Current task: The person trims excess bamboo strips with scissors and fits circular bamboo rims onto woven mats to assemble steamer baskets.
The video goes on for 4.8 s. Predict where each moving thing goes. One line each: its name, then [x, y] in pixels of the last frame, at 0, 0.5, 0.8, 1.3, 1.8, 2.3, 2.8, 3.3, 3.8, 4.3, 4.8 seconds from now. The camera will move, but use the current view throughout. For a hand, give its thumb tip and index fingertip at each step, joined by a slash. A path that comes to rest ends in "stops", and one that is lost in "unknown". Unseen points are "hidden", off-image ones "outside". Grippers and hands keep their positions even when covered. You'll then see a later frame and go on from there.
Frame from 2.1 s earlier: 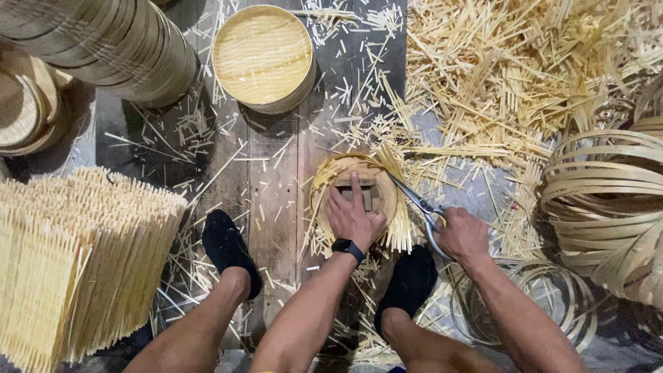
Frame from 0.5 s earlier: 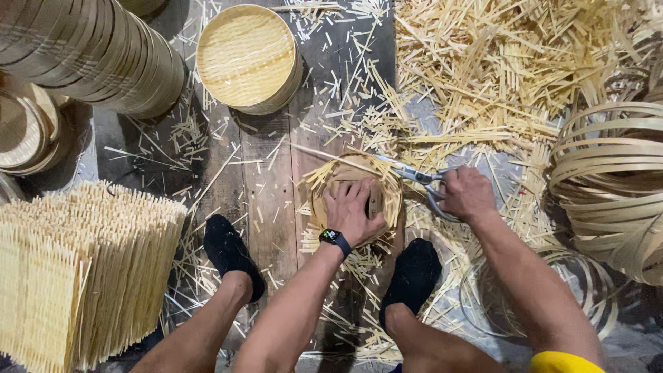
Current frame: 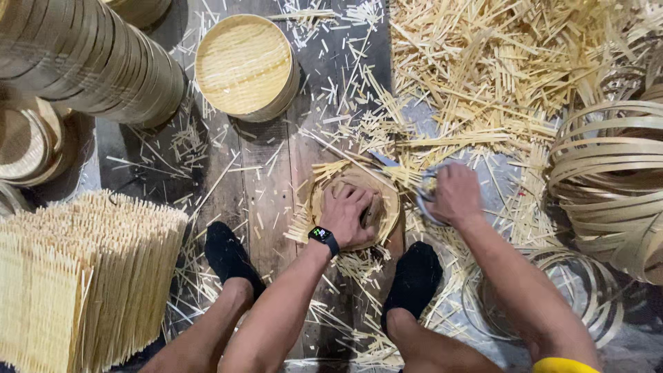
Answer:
metal scissors: [416, 180] [407, 181] [417, 181] [416, 181] [409, 183] [403, 182] [406, 189] [419, 185] [480, 163] stops
round woven bamboo tray: [354, 207] [347, 203] [351, 203] [354, 206] [351, 208] [356, 207] [352, 209] [350, 211] [360, 214] [360, 214] [362, 219]
round wooden mold with handle: [355, 205] [348, 201] [351, 200] [354, 204] [352, 206] [356, 206] [353, 208] [351, 211] [359, 213] [359, 213] [360, 218]
left hand: [369, 231]/[371, 192] [371, 215]/[343, 176] [373, 224]/[364, 180] [364, 235]/[375, 191] [379, 205]/[359, 184] [379, 224]/[368, 184] [365, 237]/[374, 200] [365, 236]/[375, 215] [335, 171]/[323, 158] [371, 177]/[361, 174] [323, 197]/[317, 195]
right hand: [423, 195]/[446, 179] [415, 198]/[437, 182] [421, 200]/[447, 184] [424, 194]/[444, 178] [417, 199]/[438, 182] [415, 192]/[432, 177] [424, 198]/[432, 184] [425, 188]/[427, 174] [434, 199]/[439, 196] [395, 206]/[401, 206] [396, 225]/[401, 224]

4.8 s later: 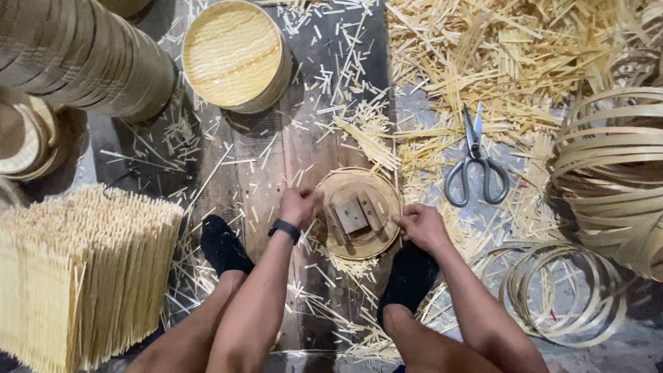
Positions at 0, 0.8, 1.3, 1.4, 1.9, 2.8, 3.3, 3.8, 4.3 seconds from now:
round woven bamboo tray: [356, 213] [358, 208] [368, 200] [368, 198] [374, 177] [291, 143] [300, 170] [357, 181] [374, 169]
round wooden mold with handle: [355, 212] [360, 205] [362, 199] [361, 197] [367, 178] [376, 174] [369, 196] [391, 188] [391, 188]
left hand: [320, 190]/[314, 188] [335, 229]/[338, 225] [342, 233]/[345, 229] [343, 230]/[346, 228] [331, 191]/[320, 173] [233, 147]/[243, 145] [242, 149]/[252, 148] [371, 180]/[352, 185] [380, 224]/[388, 206]
right hand: [395, 218]/[400, 217] [393, 219]/[393, 231] [399, 219]/[400, 225] [398, 215]/[400, 222] [369, 205]/[415, 160] [432, 188]/[402, 180] [432, 201]/[419, 193] [430, 218]/[427, 218] [428, 218]/[430, 223]

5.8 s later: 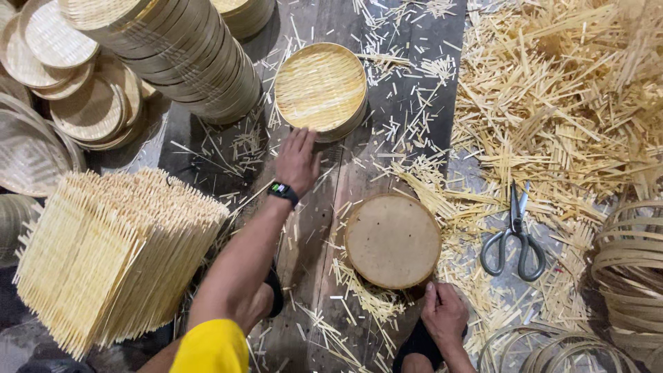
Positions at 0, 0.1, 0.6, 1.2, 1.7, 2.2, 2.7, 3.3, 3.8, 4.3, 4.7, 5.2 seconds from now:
round wooden mold with handle: [393, 240] [393, 240] [392, 236] [377, 249] [377, 249] hidden hidden hidden hidden hidden hidden hidden
square woven bamboo mat: [75, 264] [75, 264] [75, 264] [59, 272] [209, 219] [380, 228] [384, 234] [382, 223] stops
left hand: [319, 153]/[313, 128] [303, 168]/[300, 141] [259, 285]/[272, 256] [261, 331]/[276, 307] [273, 332]/[282, 313] [353, 250]/[345, 231] [338, 233]/[333, 230] [310, 212]/[305, 205] [279, 199]/[282, 199] [280, 201]/[283, 200] [287, 208]/[288, 205] [290, 206]/[288, 199]
right hand: [430, 285]/[435, 296] [431, 285]/[434, 294] [417, 267]/[411, 279] [417, 278]/[404, 279] [430, 276]/[415, 275] [426, 252]/[430, 245] [423, 255]/[423, 247] [526, 347]/[540, 347] outside outside outside outside

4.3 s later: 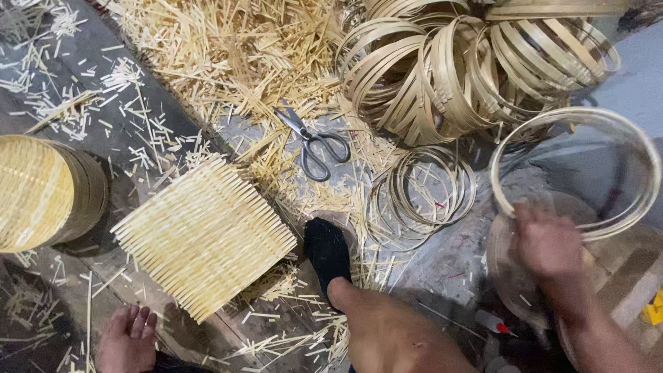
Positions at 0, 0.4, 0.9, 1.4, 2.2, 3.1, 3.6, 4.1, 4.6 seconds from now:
bunch of thin bamboo rims: [576, 174] [426, 197] [417, 196] stops
single thin bamboo rim: hidden hidden [434, 182] [308, 220] [263, 296] [181, 279] [204, 309] [205, 245] [212, 239]
left hand: [121, 312]/[128, 306] [132, 310]/[132, 307] [107, 318]/[96, 315] [232, 227]/[255, 219] [185, 262]/[210, 279] [50, 312]/[92, 300] [100, 294]/[113, 319] [147, 274]/[147, 272] [166, 267]/[163, 274]
right hand: [517, 230]/[523, 216] [414, 235]/[415, 226] [470, 193]/[465, 195] [351, 175]/[338, 187] [218, 287]/[209, 264] [221, 190]/[217, 201] [189, 229]/[211, 248] [227, 201]/[234, 195] [245, 206]/[248, 198]

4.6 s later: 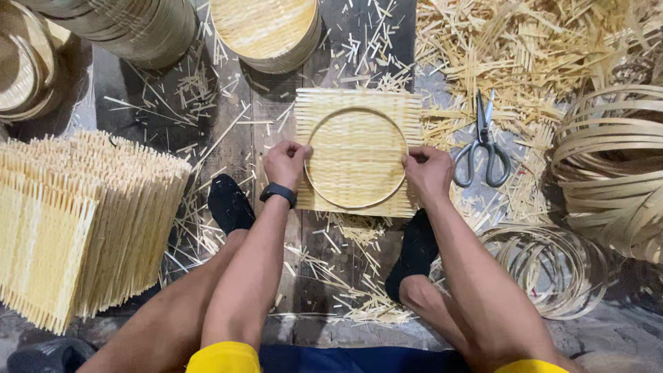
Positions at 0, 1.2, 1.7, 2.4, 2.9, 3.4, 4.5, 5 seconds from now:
metal scissors: [483, 141] [483, 141] [483, 141] [483, 141] [483, 141] [483, 141] [471, 190] [413, 178]
square woven bamboo mat: [357, 152] [357, 152] [359, 155] [359, 158] [357, 166] [362, 149] [359, 171] [358, 170]
single thin bamboo rim: [356, 157] [358, 154] [363, 163] [357, 164] [357, 169] [359, 152] [355, 173] [356, 171]
left hand: [307, 148]/[299, 150] [312, 148]/[305, 149] [343, 125]/[338, 111] [357, 118]/[359, 115] [357, 115]/[352, 119] [364, 131]/[350, 103] [371, 194]/[347, 139] [375, 187]/[355, 140]
right hand: [406, 156]/[411, 152] [407, 156]/[412, 153] [326, 210]/[335, 161] [353, 156]/[360, 131] [368, 117]/[373, 138] [496, 122]/[513, 139] [448, 210]/[453, 209] [396, 190]/[404, 208]

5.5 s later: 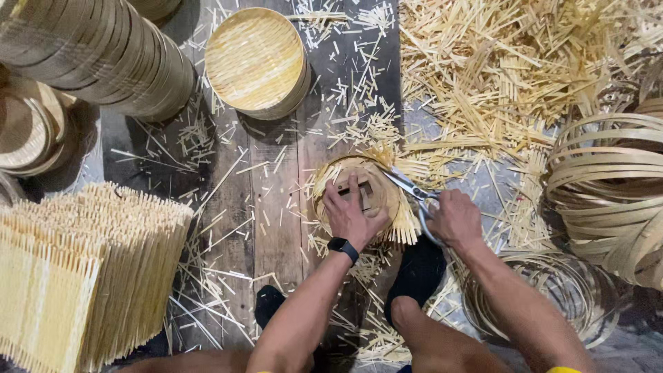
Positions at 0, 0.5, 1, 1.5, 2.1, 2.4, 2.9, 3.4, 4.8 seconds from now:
metal scissors: [418, 196] [431, 191] [423, 186] [412, 177] [423, 186] [410, 183] [423, 185] [426, 185] [408, 179]
round wooden mold with handle: [355, 194] [366, 197] [365, 196] [365, 200] [366, 205] [362, 204] [360, 198] stops
left hand: [382, 209]/[353, 171] [382, 223]/[367, 172] [393, 194]/[348, 168] [398, 210]/[371, 170] [379, 231]/[379, 186] [382, 229]/[384, 188] [382, 198]/[343, 171] [384, 216]/[370, 174] [381, 214]/[378, 172]
right hand: [429, 210]/[446, 202] [432, 200]/[455, 193] [430, 199]/[451, 191] [427, 193]/[444, 183] [425, 197]/[447, 183] [424, 197]/[440, 188] [426, 202]/[451, 185] [430, 195]/[448, 191] [421, 190]/[439, 182]

